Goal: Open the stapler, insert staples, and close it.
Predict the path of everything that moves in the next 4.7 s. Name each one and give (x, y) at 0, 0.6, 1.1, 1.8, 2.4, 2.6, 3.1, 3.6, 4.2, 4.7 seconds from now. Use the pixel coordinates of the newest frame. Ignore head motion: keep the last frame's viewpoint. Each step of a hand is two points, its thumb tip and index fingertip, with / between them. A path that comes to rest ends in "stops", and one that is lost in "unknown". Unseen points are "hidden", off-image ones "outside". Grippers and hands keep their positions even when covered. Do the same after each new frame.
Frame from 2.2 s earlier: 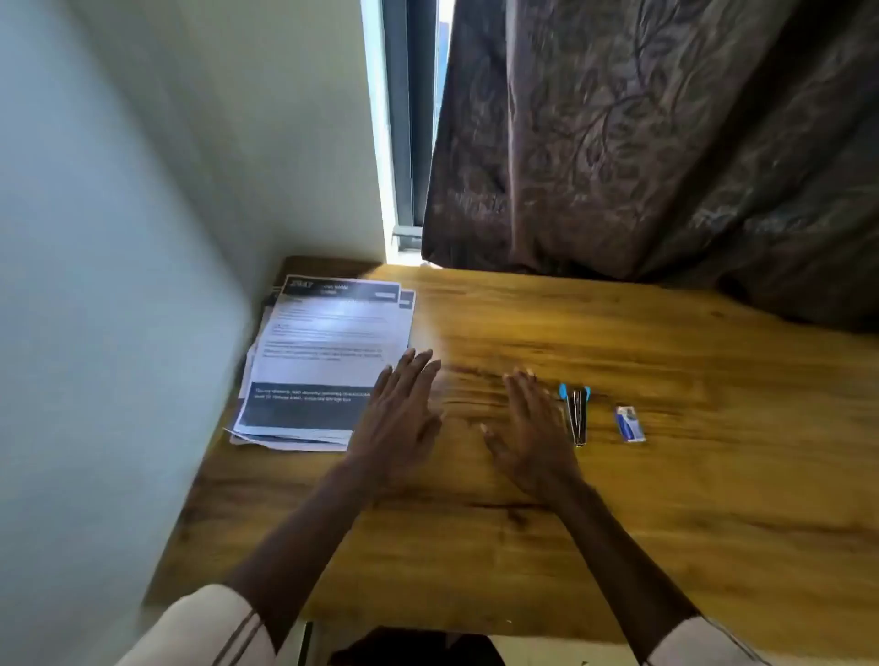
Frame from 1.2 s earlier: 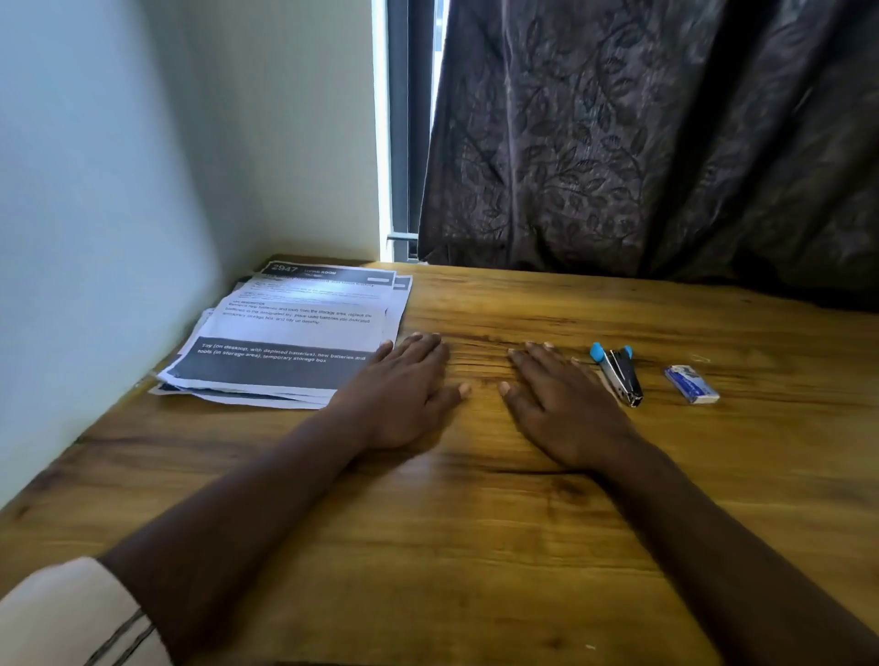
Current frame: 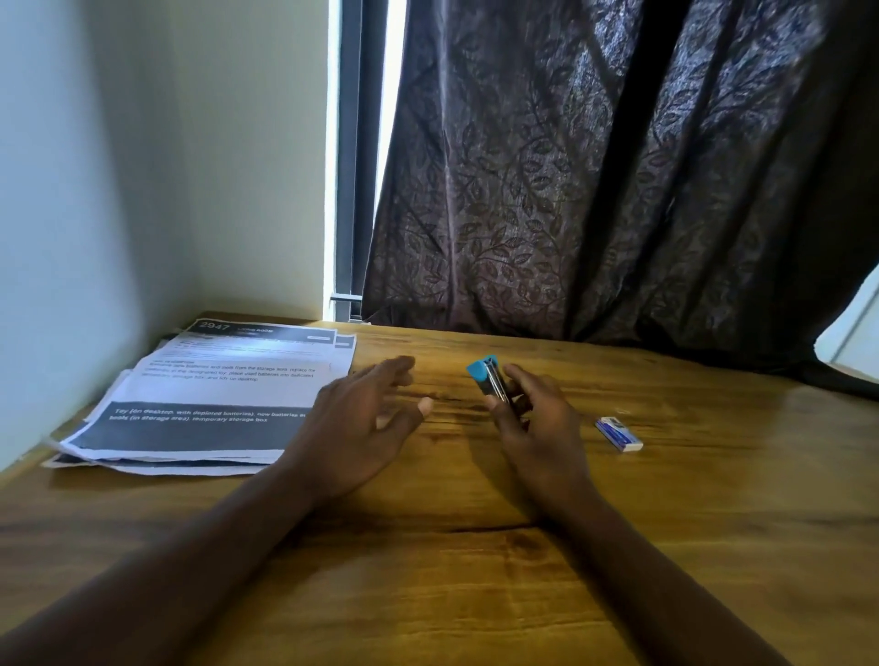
metal stapler with blue tips: (494, 384) (427, 392) (432, 404) (450, 388) (458, 462) (470, 482) (473, 482) (464, 477) (452, 448) (450, 463)
left hand: (432, 399)/(417, 355) (432, 408)/(433, 393) (430, 399)/(434, 388) (388, 364)/(399, 358) (404, 391)/(420, 380) (423, 409)/(432, 396) (415, 411)/(431, 401) (405, 400)/(423, 393) (411, 395)/(404, 363) (424, 414)/(413, 399)
right hand: (492, 395)/(506, 356) (435, 421)/(433, 370) (441, 414)/(430, 389) (489, 390)/(493, 372) (439, 404)/(414, 428) (429, 406)/(416, 438) (433, 418)/(423, 447) (444, 412)/(433, 417) (437, 412)/(428, 393) (423, 427)/(423, 395)

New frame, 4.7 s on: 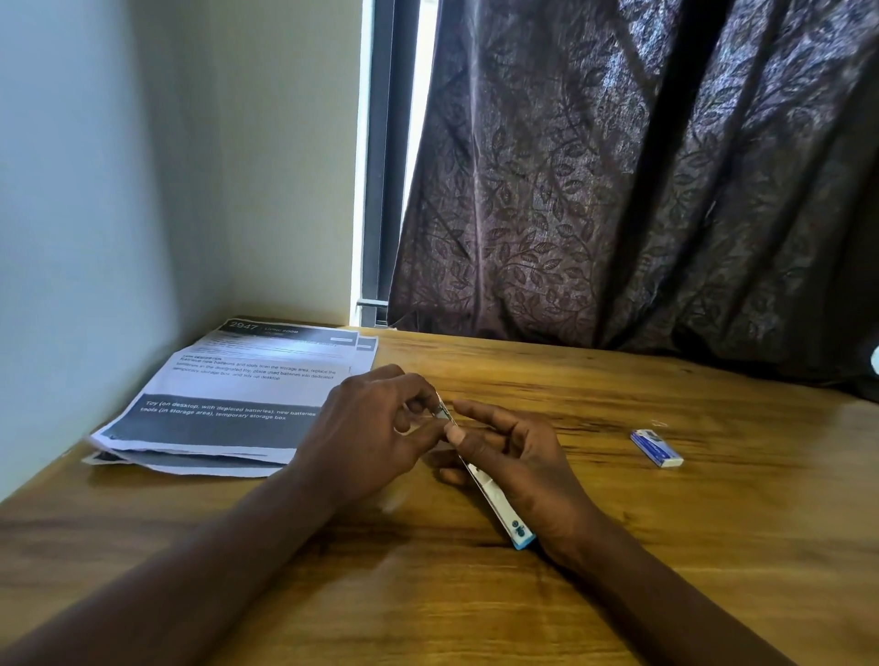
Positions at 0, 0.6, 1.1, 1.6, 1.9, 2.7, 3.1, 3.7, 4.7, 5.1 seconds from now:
metal stapler with blue tips: (479, 474) (479, 480) (494, 495) (502, 446) (512, 444) (542, 479) (536, 442) (526, 459) (517, 474) (517, 474)
blue and white staple box: (657, 448) (657, 448) (657, 448) (657, 448) (657, 448) (657, 448) (657, 448) (657, 448) (488, 377) (453, 391)
short strip of staples: hidden hidden hidden (434, 423) (424, 460) hidden hidden (424, 455) stops
left hand: (453, 422)/(442, 406) (458, 441)/(451, 423) (457, 451)/(450, 439) (434, 424)/(438, 405) (434, 444)/(453, 439) (452, 446)/(460, 415) (448, 454)/(456, 426) (454, 461)/(457, 427) (462, 444)/(449, 366) (430, 403)/(436, 368)
right hand: (452, 436)/(452, 402) (452, 452)/(454, 396) (462, 467)/(461, 393) (498, 440)/(487, 392) (505, 435)/(497, 394) (520, 429)/(523, 399) (550, 424)/(559, 397) (563, 420)/(559, 414) (489, 393)/(485, 356) (463, 406)/(451, 371)

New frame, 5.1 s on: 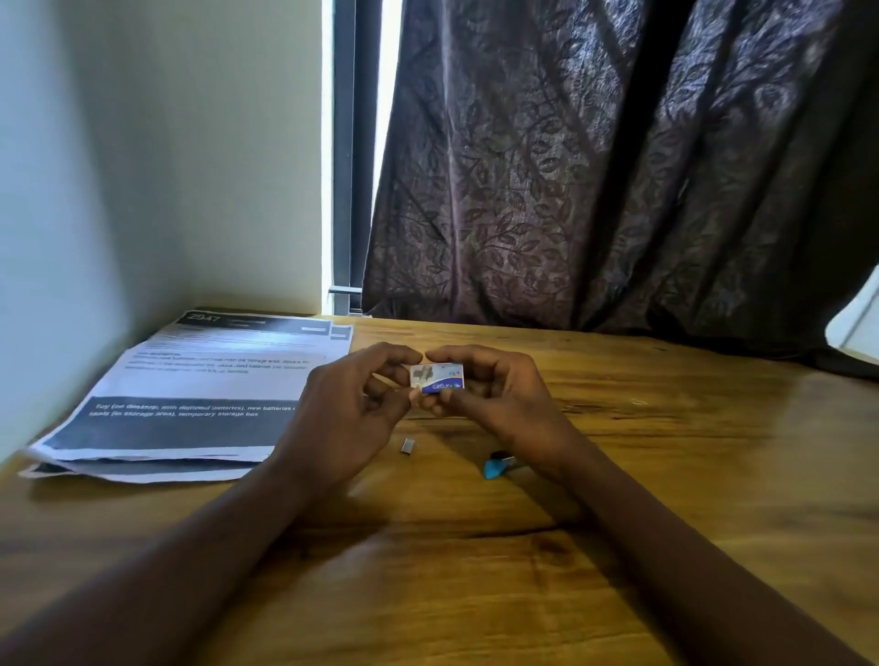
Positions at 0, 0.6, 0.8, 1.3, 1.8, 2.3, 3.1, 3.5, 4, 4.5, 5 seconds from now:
blue and white staple box: (438, 378) (450, 381) (453, 381) (456, 380) (451, 391) (453, 394) (449, 403) (462, 384) (477, 378) (461, 378) (439, 381)
short strip of staples: (408, 446) (408, 446) (408, 446) (408, 446) (408, 446) (408, 446) (408, 446) (408, 446) (408, 446) (410, 444) (398, 367)
longer strip of staples: hidden hidden hidden hidden hidden hidden (407, 396) (410, 392) (417, 477) stops
left hand: (412, 392)/(418, 354) (396, 383)/(405, 352) (399, 380)/(405, 354) (409, 376)/(411, 343) (408, 406)/(419, 384) (412, 406)/(420, 383) (402, 391)/(408, 390) (405, 387)/(403, 392) (413, 432)/(418, 415) (417, 444)/(412, 424) (405, 374)/(398, 357)
right hand: (447, 393)/(432, 357) (458, 390)/(441, 369) (462, 384)/(442, 367) (461, 381)/(451, 368) (453, 388)/(445, 376) (454, 389)/(446, 378) (452, 394)/(440, 386) (469, 374)/(460, 369) (479, 368)/(473, 361) (465, 370)/(459, 362) (434, 392)/(429, 366)

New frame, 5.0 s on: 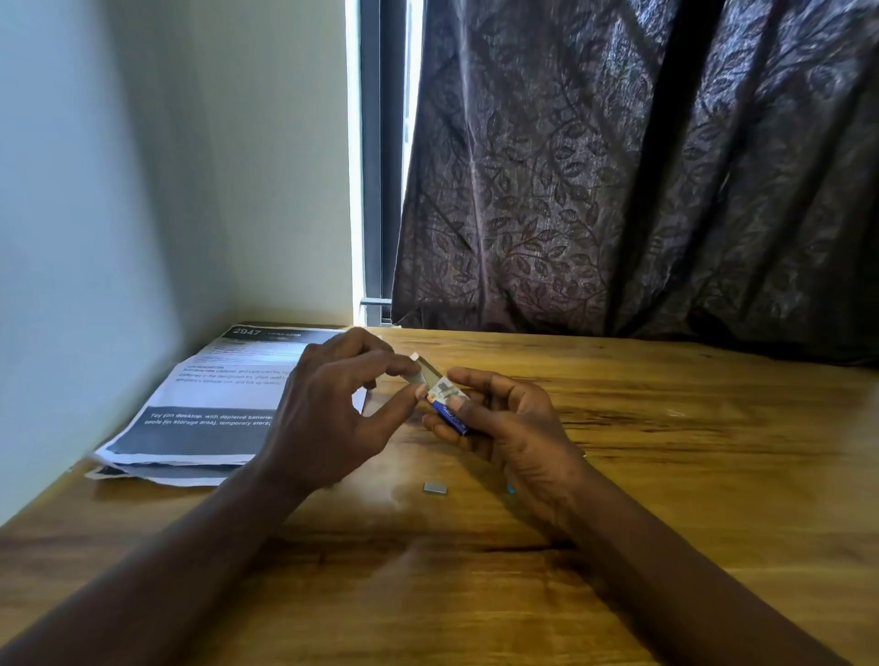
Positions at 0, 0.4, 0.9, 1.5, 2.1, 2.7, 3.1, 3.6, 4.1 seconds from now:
metal stapler with blue tips: (511, 488) (511, 488) (511, 488) (511, 488) (511, 488) (511, 488) (511, 488) (528, 453) (511, 423)
blue and white staple box: (444, 397) (448, 398) (443, 397) (440, 401) (444, 390) (452, 394) (543, 382) hidden hidden
left hand: (420, 388)/(414, 371) (422, 392)/(421, 369) (400, 367)/(402, 349) (409, 390)/(411, 379) (420, 391)/(425, 362) (425, 395)/(433, 371) (442, 431)/(450, 407) (437, 448)/(451, 422) (437, 417)/(435, 357)
right hand: (449, 405)/(446, 379) (449, 402)/(443, 380) (452, 404)/(442, 386) (448, 407)/(444, 385) (472, 393)/(449, 372) (462, 412)/(453, 371) (549, 390)/(543, 362) (521, 410)/(525, 408) (508, 393)/(496, 390)

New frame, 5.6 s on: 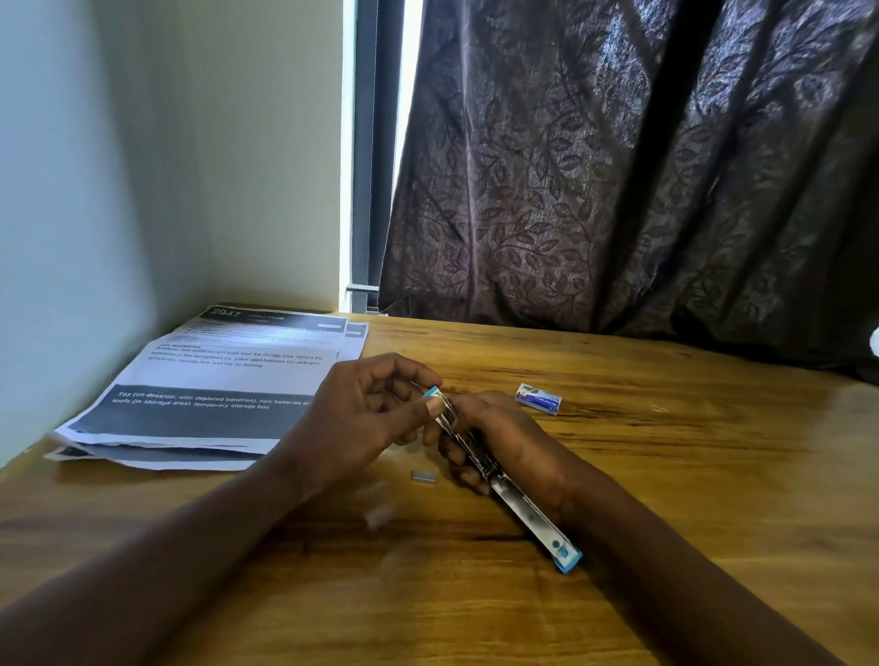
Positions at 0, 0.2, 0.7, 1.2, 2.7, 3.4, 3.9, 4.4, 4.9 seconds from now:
metal stapler with blue tips: (494, 477) (491, 481) (458, 475) (440, 445) (454, 441) (433, 447) (442, 452) (417, 440) (408, 440)
longer strip of staples: (423, 477) (423, 477) (423, 477) (423, 477) (403, 381) (413, 400) (412, 405) hidden hidden
left hand: (436, 405)/(435, 384) (430, 403)/(430, 385) (409, 385)/(408, 377) (391, 365)/(392, 360) (401, 395)/(410, 370) (413, 395)/(413, 385) (414, 405)/(403, 390) (416, 413)/(386, 353) (396, 384)/(399, 365)
right hand: (440, 408)/(424, 441) (443, 427)/(408, 441) (448, 432)/(411, 384) (429, 401)/(426, 422) (442, 413)/(428, 372) (421, 418)/(416, 380) (417, 425)/(414, 379) (417, 430)/(414, 376) (422, 422)/(413, 373)

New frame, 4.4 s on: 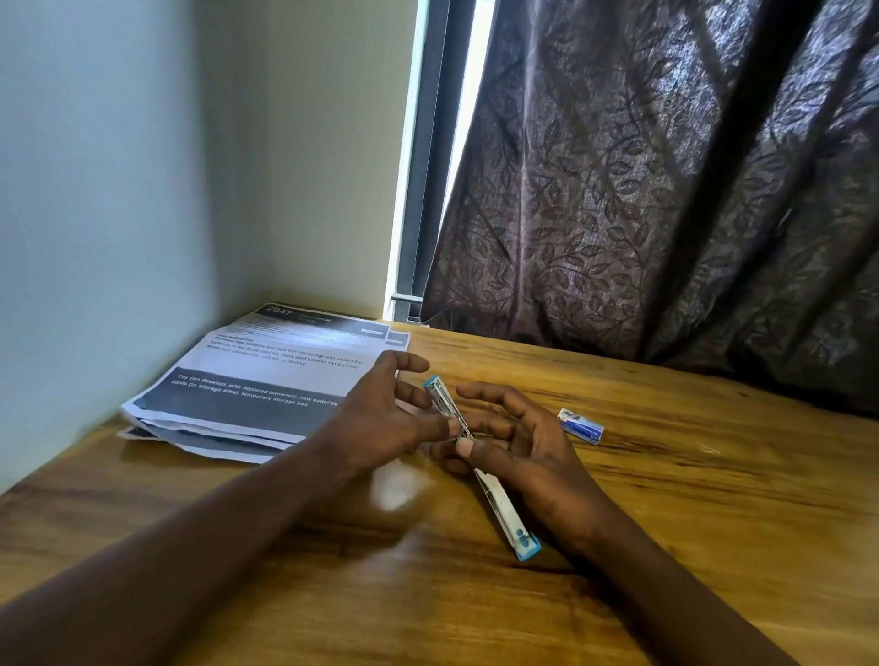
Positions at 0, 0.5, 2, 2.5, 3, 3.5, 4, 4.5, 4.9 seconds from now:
metal stapler with blue tips: (478, 464) (479, 460) (463, 421) (459, 469) (486, 429) (507, 416) (499, 402) (511, 399) (471, 400)
left hand: (455, 429)/(429, 366) (437, 398)/(441, 378) (432, 402)/(427, 386) (492, 436)/(479, 440) (472, 436)/(484, 424) (473, 483)/(507, 419) (476, 460)/(497, 402) (465, 432)/(472, 393) (451, 367)/(464, 391)
right hand: (456, 446)/(456, 391) (463, 439)/(457, 388) (487, 418)/(496, 400) (499, 431)/(486, 409) (493, 390)/(522, 347) (520, 374)/(518, 383) (484, 411)/(479, 424) (533, 381)/(531, 363) (489, 408)/(479, 367)

